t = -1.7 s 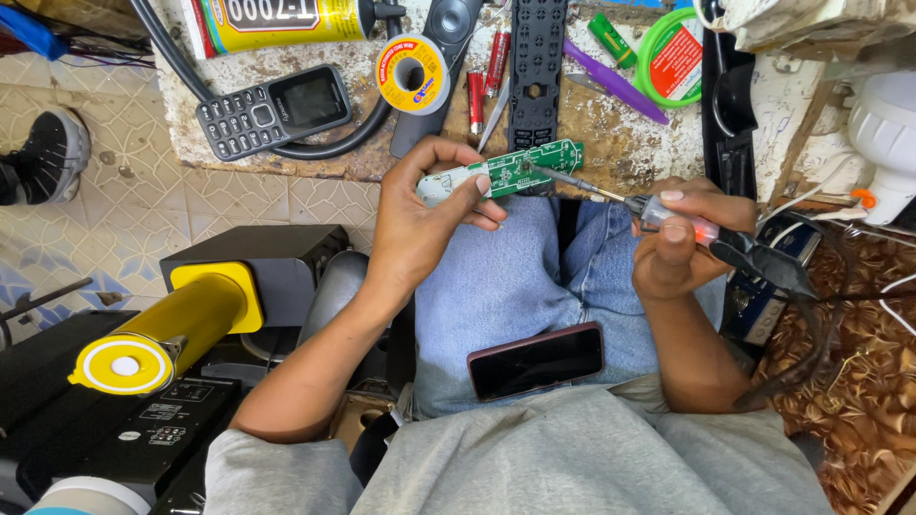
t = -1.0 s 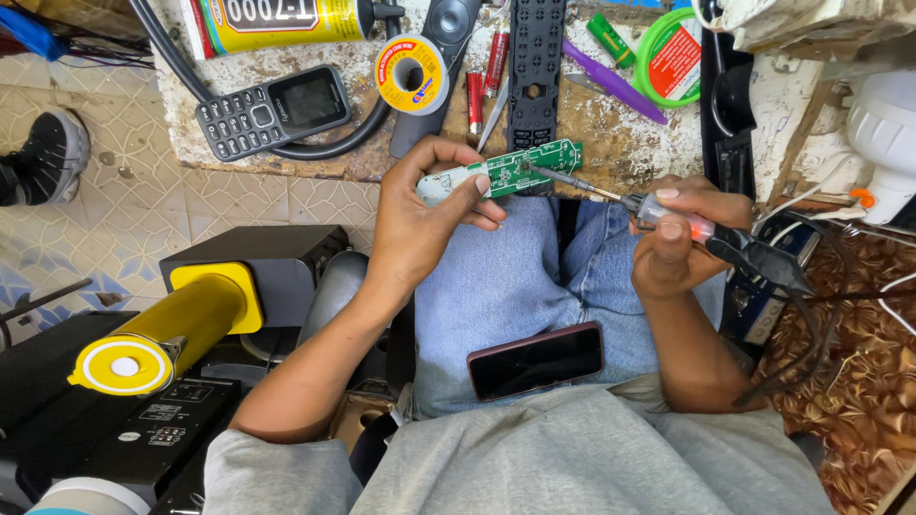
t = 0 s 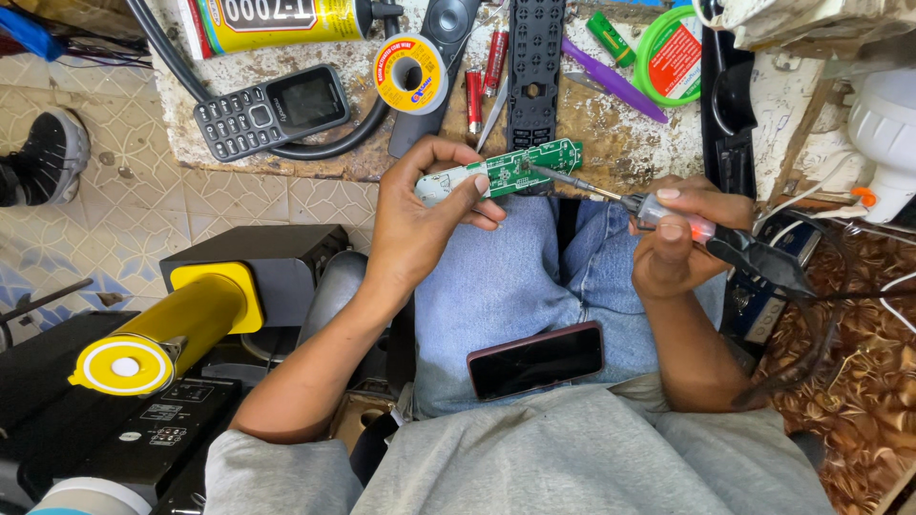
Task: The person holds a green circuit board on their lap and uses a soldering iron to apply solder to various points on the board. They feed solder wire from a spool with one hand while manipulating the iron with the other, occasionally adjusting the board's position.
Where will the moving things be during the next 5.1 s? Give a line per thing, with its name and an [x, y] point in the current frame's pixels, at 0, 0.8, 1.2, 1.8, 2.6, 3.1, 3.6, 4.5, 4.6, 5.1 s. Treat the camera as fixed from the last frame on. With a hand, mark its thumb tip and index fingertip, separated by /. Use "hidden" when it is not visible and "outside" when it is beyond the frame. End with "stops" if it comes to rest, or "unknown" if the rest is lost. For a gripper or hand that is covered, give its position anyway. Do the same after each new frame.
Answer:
green and white circuit board: [501, 173] [501, 173] [502, 173] [501, 173] [500, 173] [500, 173] [533, 204] [539, 212] stops
soldering iron: [663, 216] [662, 215] [663, 215] [663, 215] [662, 215] [661, 217] [752, 255] [744, 326] [738, 321] [736, 316]
left hand: [487, 176]/[478, 167] [487, 175]/[478, 166] [488, 176]/[479, 167] [487, 176]/[477, 167] [488, 176]/[477, 167] [487, 176]/[477, 167] [506, 206]/[493, 192] [508, 216]/[492, 200] stops
right hand: [676, 224]/[676, 203] [673, 225]/[675, 201] [675, 223]/[674, 202] [673, 223]/[675, 202] [673, 223]/[674, 202] [673, 224]/[675, 204] [782, 276]/[774, 239] [780, 347]/[752, 309] [776, 343]/[745, 306] [760, 337]/[745, 297]

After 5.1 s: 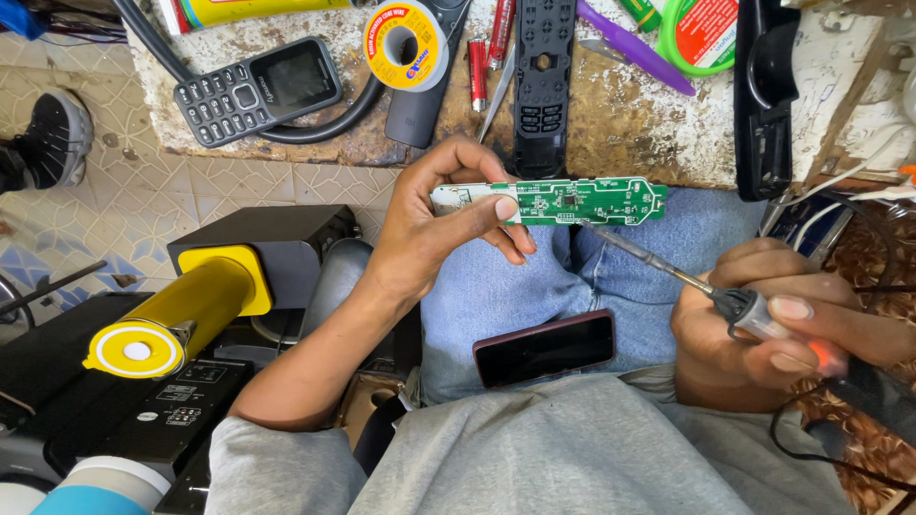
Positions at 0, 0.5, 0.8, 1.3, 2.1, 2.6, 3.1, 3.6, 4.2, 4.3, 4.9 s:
green and white circuit board: [548, 202] [549, 206] [559, 204] [546, 209] [492, 183] stops
soldering iron: [766, 318] [781, 317] [765, 262] [718, 238] [676, 272] [664, 264] stops
left hand: [515, 205]/[501, 188] [521, 207]/[507, 194] [533, 233]/[535, 197] [523, 212]/[524, 178] [478, 179]/[480, 170] stops
right hand: [794, 344]/[776, 295] [792, 333]/[802, 289] [789, 290]/[788, 246] [730, 273]/[738, 227] [703, 272]/[704, 247] [694, 267]/[712, 235] [690, 269]/[692, 234] [675, 266]/[688, 249] [685, 268]/[699, 240] [684, 268]/[703, 236] [683, 277]/[686, 243]

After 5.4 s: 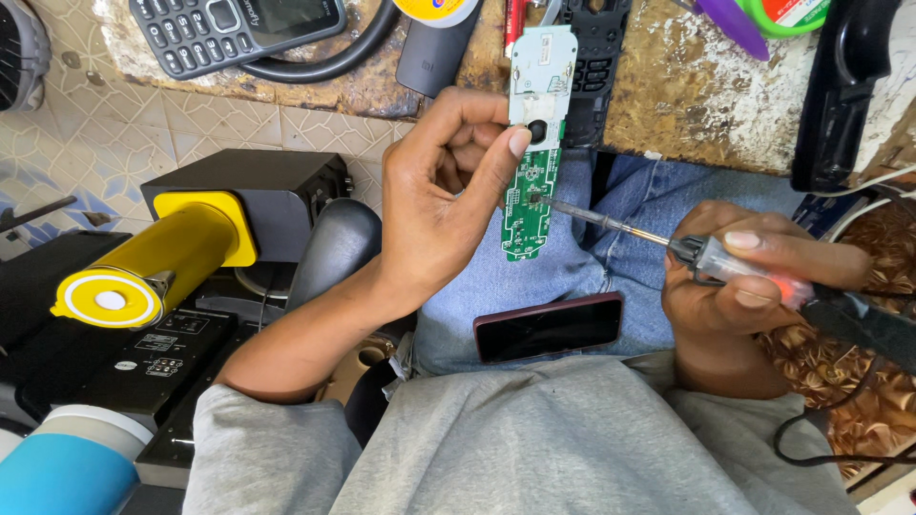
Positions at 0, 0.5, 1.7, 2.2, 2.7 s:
green and white circuit board: [537, 145] [537, 144] [523, 190] stops
soldering iron: [724, 262] [723, 265] [778, 341] [698, 342] [679, 339]
left hand: [520, 139]/[521, 131] [521, 138]/[521, 131] [528, 147]/[551, 161] stops
right hand: [761, 283]/[758, 243] [757, 283]/[754, 244] [824, 351]/[799, 317] [705, 379]/[685, 354] [684, 368]/[669, 356]

